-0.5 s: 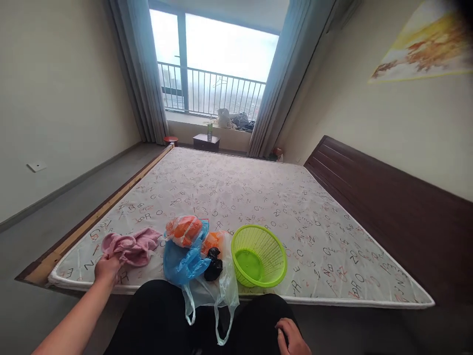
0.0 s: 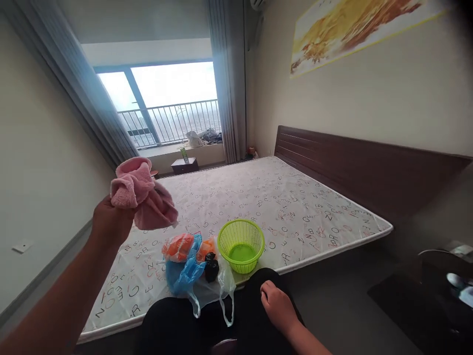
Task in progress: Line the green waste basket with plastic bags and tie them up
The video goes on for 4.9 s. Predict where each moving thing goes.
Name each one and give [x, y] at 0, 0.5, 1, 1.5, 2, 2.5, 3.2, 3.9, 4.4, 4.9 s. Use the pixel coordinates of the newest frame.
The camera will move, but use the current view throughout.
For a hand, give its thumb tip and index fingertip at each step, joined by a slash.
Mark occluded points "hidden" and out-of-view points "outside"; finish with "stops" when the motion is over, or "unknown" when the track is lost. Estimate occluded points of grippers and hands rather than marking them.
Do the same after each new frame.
pink cloth: hidden [240, 248] [240, 248] [227, 279] [234, 288] [235, 287] [241, 283] [240, 282] [239, 291] [237, 282]
green waste basket: [241, 246] [241, 246] [240, 246] [231, 276] [234, 281] [238, 285] stops
right hand: [265, 293]/[261, 296] [268, 292]/[264, 295] [246, 270]/[241, 265] [221, 303]/[221, 299] [229, 296]/[222, 282] [232, 270]/[232, 268] [230, 292]/[226, 279] [234, 295]/[225, 276] [230, 296]/[230, 288] [227, 272]/[229, 262]

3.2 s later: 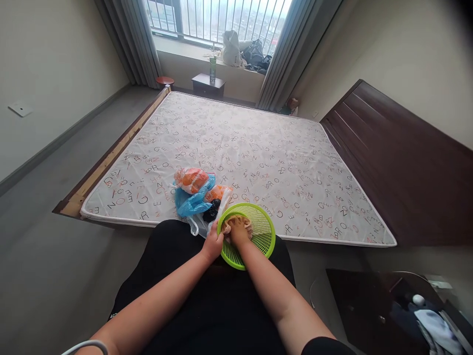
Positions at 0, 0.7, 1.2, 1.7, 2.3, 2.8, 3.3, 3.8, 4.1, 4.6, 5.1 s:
pink cloth: [238, 228] [237, 227] [233, 232] [234, 226] [237, 230] [237, 223] [158, 183] [155, 199] stops
green waste basket: [247, 236] [247, 237] [246, 236] [247, 238] [247, 236] [245, 228] [244, 227] [244, 225] [249, 217] [261, 213] [257, 212]
left hand: [222, 234]/[221, 218] [222, 234]/[222, 219] [221, 234]/[221, 219] [222, 234]/[222, 219] [221, 233]/[222, 219] [218, 222]/[217, 217] unknown
right hand: [230, 233]/[229, 222] [233, 237]/[228, 220] [229, 236]/[230, 230] [234, 220]/[238, 211] [231, 233]/[233, 226] [244, 209]/[232, 207] [162, 179]/[172, 169] [224, 235]/[221, 231] [266, 233]/[267, 227] [275, 231]/[275, 224] [251, 259]/[250, 251]

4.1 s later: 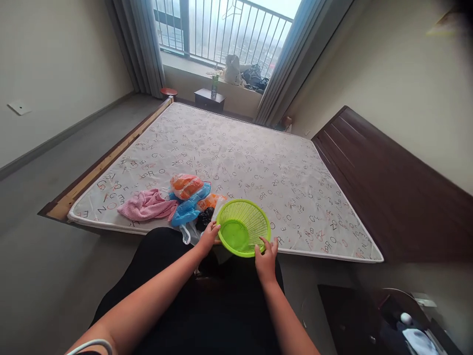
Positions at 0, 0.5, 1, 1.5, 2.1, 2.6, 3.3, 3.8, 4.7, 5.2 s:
green waste basket: [242, 228] [254, 224] [250, 223] [250, 223] [250, 223] [250, 223] [232, 219] [226, 214] [240, 221] [240, 221]
white plastic bag with orange print: [211, 206] [211, 206] [211, 206] [210, 209] [265, 223] [268, 237] [258, 247] [251, 254] [252, 228] [250, 231]
crumpled black plastic bag: [204, 220] [213, 218] [205, 229] [187, 222] [214, 214] [228, 208] stops
left hand: [221, 224]/[220, 222] [214, 230]/[210, 216] [199, 230]/[196, 223] [181, 224]/[175, 220] [208, 213]/[204, 207] [213, 211]/[214, 213] [217, 225]/[215, 224] [218, 230]/[215, 219] [258, 231]/[259, 228] [243, 256]/[241, 254]
right hand: [258, 245]/[260, 238] [268, 243]/[268, 236] [243, 271]/[242, 262] [201, 223]/[196, 210] [288, 265]/[284, 240] [295, 261]/[291, 252] unknown

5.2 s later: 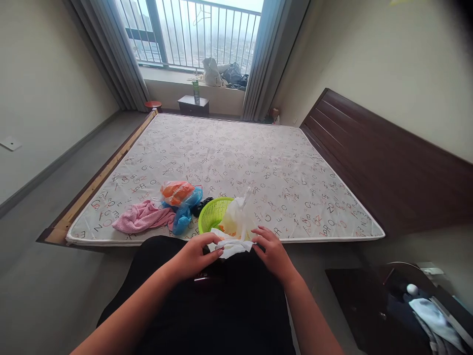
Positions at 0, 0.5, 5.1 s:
green waste basket: [219, 218] [219, 218] [223, 233]
white plastic bag with orange print: [236, 227] [237, 232] [225, 229]
left hand: [223, 251]/[223, 249] [227, 260]/[234, 243] [210, 211]/[210, 210]
right hand: [255, 244]/[251, 244] [253, 247]/[248, 248] [245, 237]/[242, 228]

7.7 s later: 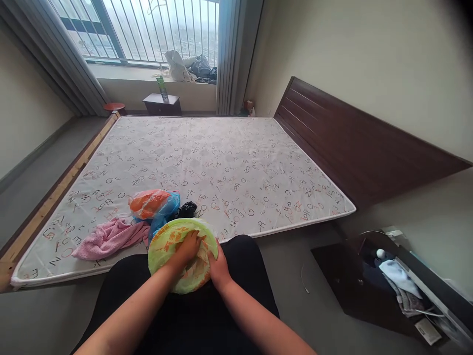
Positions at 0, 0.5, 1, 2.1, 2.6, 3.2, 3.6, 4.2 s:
green waste basket: [183, 255] [184, 249] [185, 244] [223, 225] [227, 223] [225, 223] [223, 222] [220, 227]
white plastic bag with orange print: [183, 255] [183, 252] [185, 243] [222, 225] [226, 223] [224, 223] [223, 222] [220, 229]
crumpled black plastic bag: [187, 210] [187, 210] [187, 210] [187, 210] [187, 212] [184, 217] [190, 219] [204, 226]
left hand: [200, 237]/[200, 232] [203, 246]/[202, 235] [202, 247]/[206, 237] [177, 236]/[180, 227] [181, 231]/[184, 224] [179, 232]/[179, 222] unknown

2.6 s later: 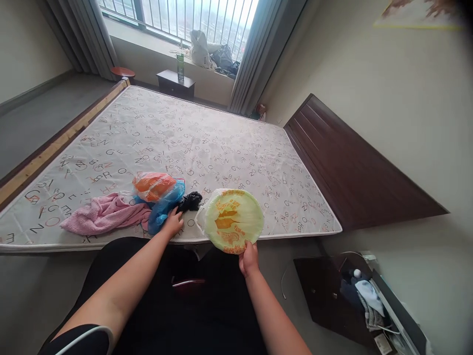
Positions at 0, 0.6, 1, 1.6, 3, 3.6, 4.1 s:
green waste basket: [234, 221] [231, 221] [230, 220] [226, 224] [215, 223] stops
white plastic bag with orange print: [233, 221] [230, 221] [229, 220] [226, 226] [215, 221] stops
crumpled black plastic bag: [190, 202] [187, 206] [197, 211] [219, 222] [213, 230] stops
right hand: [245, 239]/[247, 230] [243, 238]/[245, 229] [242, 238]/[245, 228] [236, 240]/[238, 232] [223, 242]/[226, 234] stops

